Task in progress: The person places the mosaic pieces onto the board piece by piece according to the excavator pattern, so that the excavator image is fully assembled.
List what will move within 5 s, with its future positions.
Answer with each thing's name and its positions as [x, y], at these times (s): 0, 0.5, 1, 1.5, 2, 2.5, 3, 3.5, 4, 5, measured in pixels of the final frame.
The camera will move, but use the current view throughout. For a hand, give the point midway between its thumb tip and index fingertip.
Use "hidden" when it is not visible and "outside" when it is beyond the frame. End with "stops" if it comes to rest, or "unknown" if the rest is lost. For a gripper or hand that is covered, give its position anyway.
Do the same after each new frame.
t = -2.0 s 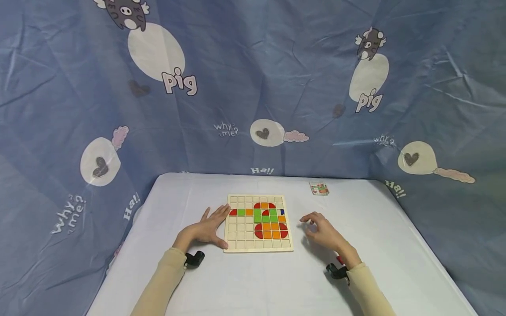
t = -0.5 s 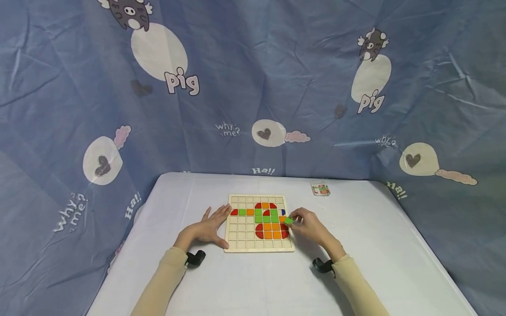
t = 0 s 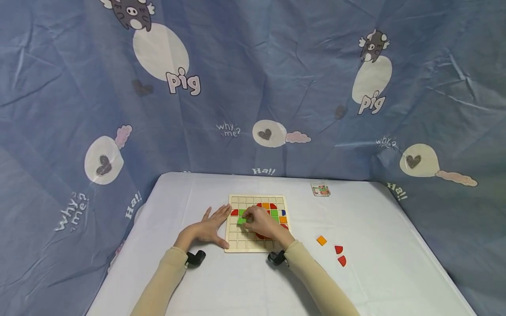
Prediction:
orange square tile: [322, 240] [322, 240] [322, 240] [322, 240] [322, 240] [322, 240] [314, 235] [262, 226] [234, 227] [234, 228]
right hand: [238, 221] [230, 219] [229, 220] [240, 218] [302, 235] [318, 244] [308, 237] [259, 227] [231, 227] [236, 226]

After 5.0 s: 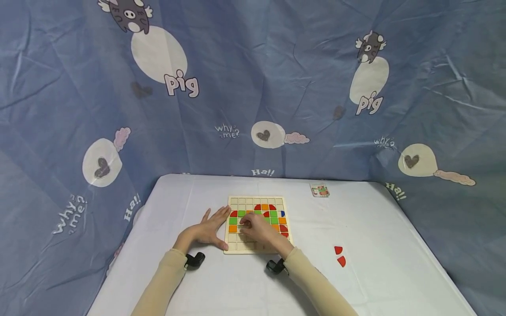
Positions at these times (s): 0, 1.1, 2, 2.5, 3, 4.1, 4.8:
red quarter-circle tile: [338, 250] [338, 249] [327, 236] [326, 234] [327, 235] [296, 225] [235, 239]
right hand: [235, 228] [332, 250] [324, 233] [319, 236] [323, 233] [290, 228] [229, 241]

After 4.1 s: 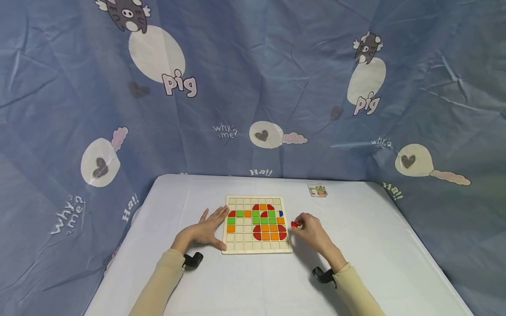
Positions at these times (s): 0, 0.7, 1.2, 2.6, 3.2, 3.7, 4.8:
red quarter-circle tile: [294, 225] [233, 238] [230, 235] stops
red quarter-circle tile: [339, 259] [339, 259] [339, 259] [339, 259] [339, 257] [336, 244] [320, 237]
right hand: [288, 227] [227, 240] [224, 236] [293, 250] [333, 258] [330, 245] [312, 239]

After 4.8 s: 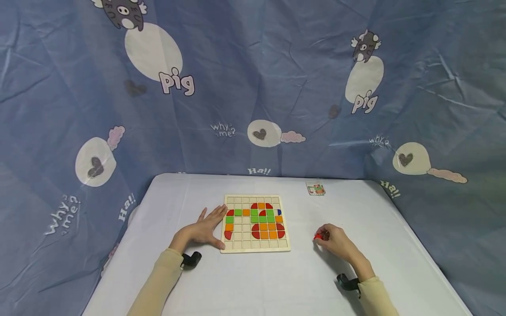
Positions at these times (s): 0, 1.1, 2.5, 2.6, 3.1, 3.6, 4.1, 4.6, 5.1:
red quarter-circle tile: [319, 236] [238, 237] stops
right hand: [310, 238] [230, 237] [231, 236] [230, 234] [230, 234] [220, 236] [221, 235] [229, 234] [233, 236]

